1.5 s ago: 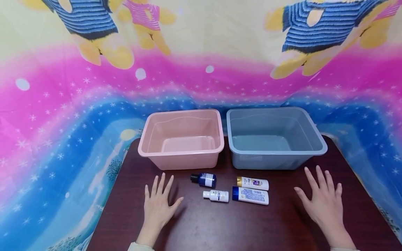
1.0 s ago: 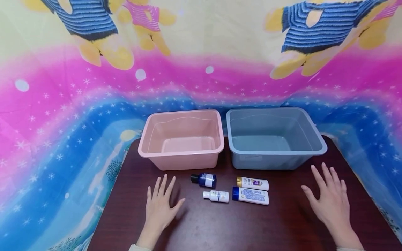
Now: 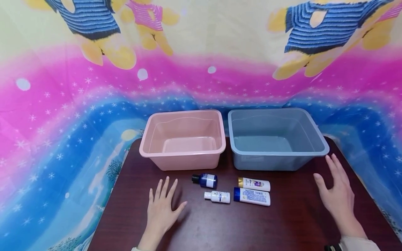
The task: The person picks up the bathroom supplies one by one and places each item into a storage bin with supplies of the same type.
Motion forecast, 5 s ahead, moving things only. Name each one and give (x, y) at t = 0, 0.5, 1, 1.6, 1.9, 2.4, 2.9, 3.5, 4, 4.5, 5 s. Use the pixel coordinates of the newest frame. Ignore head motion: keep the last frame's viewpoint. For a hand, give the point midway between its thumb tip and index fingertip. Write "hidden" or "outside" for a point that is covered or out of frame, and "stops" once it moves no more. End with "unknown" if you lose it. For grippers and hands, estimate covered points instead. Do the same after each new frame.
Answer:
right hand: (325, 165) (329, 160) (330, 154) (332, 148) (331, 147) (329, 148) stops

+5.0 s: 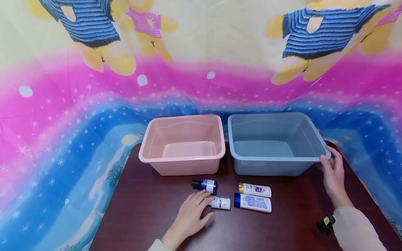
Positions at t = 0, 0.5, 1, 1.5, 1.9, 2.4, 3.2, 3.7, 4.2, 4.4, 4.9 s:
left hand: (216, 206) (228, 206) (242, 204) (253, 205) (257, 205) (257, 203) (258, 204) (261, 204) (261, 204) (262, 205) (266, 204)

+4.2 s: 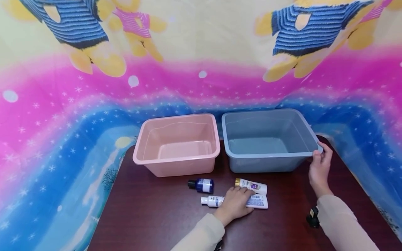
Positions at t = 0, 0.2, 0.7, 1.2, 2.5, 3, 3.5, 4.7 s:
white bottle with blue cap: (251, 201) (251, 201) (254, 200) (253, 197) (254, 187) (256, 182) (257, 179) (255, 158)
left hand: (256, 201) (258, 202) (261, 200) (260, 197) (262, 186) (263, 182) (265, 179) (262, 158)

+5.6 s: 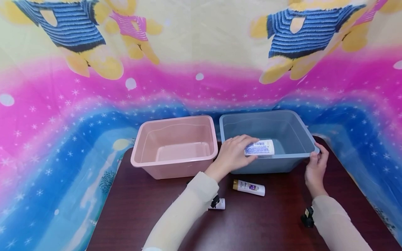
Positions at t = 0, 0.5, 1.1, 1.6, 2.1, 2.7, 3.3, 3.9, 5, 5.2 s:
white bottle with blue cap: (254, 148) (257, 142) (263, 140) (262, 139) (261, 139) (260, 139) hidden hidden hidden hidden
left hand: (261, 149) (263, 143) (269, 141) (268, 140) (267, 139) (265, 140) (266, 138) (267, 139) (272, 147) (273, 149)

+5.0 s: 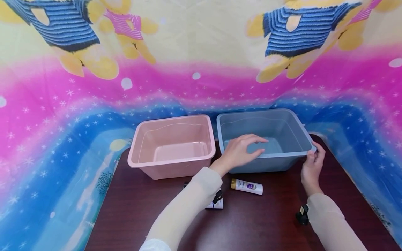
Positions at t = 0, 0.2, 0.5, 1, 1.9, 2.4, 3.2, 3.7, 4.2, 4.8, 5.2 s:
left hand: (269, 147) (270, 149) (271, 151) (269, 159) (261, 170) (260, 177) (257, 184) (256, 184) (257, 183) (257, 184) (255, 185)

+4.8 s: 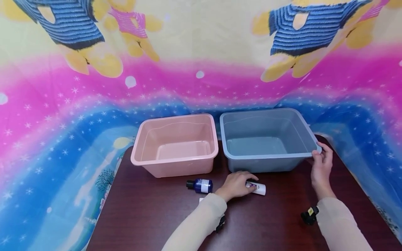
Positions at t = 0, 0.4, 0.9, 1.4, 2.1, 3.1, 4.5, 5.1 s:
white bottle with gold cap: (251, 186) (250, 187) (251, 186) (250, 186) (250, 187) (254, 187) (257, 181) (258, 178)

